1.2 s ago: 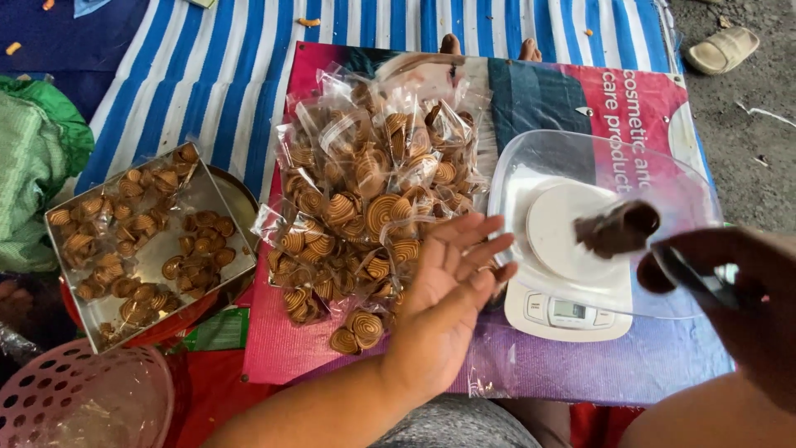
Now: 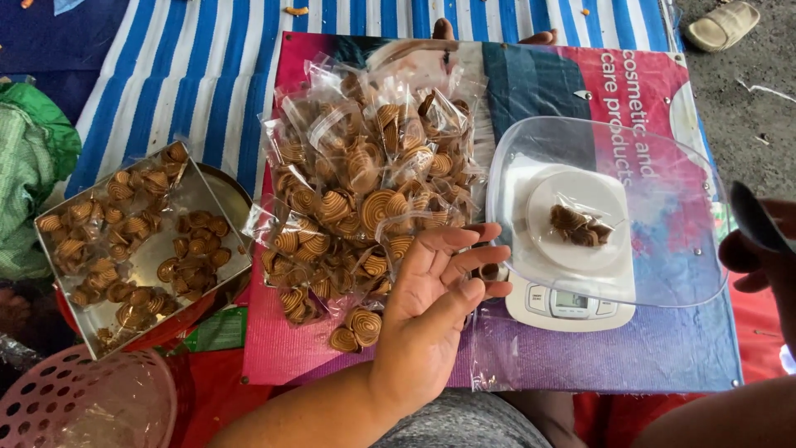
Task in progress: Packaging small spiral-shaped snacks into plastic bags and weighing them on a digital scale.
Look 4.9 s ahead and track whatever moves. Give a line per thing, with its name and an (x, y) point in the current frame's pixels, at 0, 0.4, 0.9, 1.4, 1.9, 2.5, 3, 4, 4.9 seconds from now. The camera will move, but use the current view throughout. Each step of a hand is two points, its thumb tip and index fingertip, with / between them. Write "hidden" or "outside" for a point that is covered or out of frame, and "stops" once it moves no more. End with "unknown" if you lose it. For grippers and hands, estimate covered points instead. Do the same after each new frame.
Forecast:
small clear bag of spiral snacks: (580, 224) (580, 224) (580, 224) (578, 225) (572, 224) (572, 224) (572, 224) (572, 224) (592, 234)
metal spoon: (756, 220) (742, 228) (622, 221) (595, 215) (618, 203) (644, 203) (689, 203) (654, 206) (641, 278)
left hand: (476, 287)/(472, 244) (481, 288)/(478, 249) (484, 288)/(483, 250) (482, 291)/(481, 254) (481, 293)/(480, 255) (481, 295)/(478, 258) (494, 296)/(491, 259) (89, 257)/(92, 254) (328, 367)/(357, 355)
right hand: (734, 217)/(733, 203) (718, 236)/(728, 205) (648, 242)/(648, 231) (616, 246)/(615, 243) (635, 227)/(643, 240) (664, 232)/(673, 238) (695, 230)/(703, 240) (656, 225)/(665, 221) (656, 236)/(642, 243)

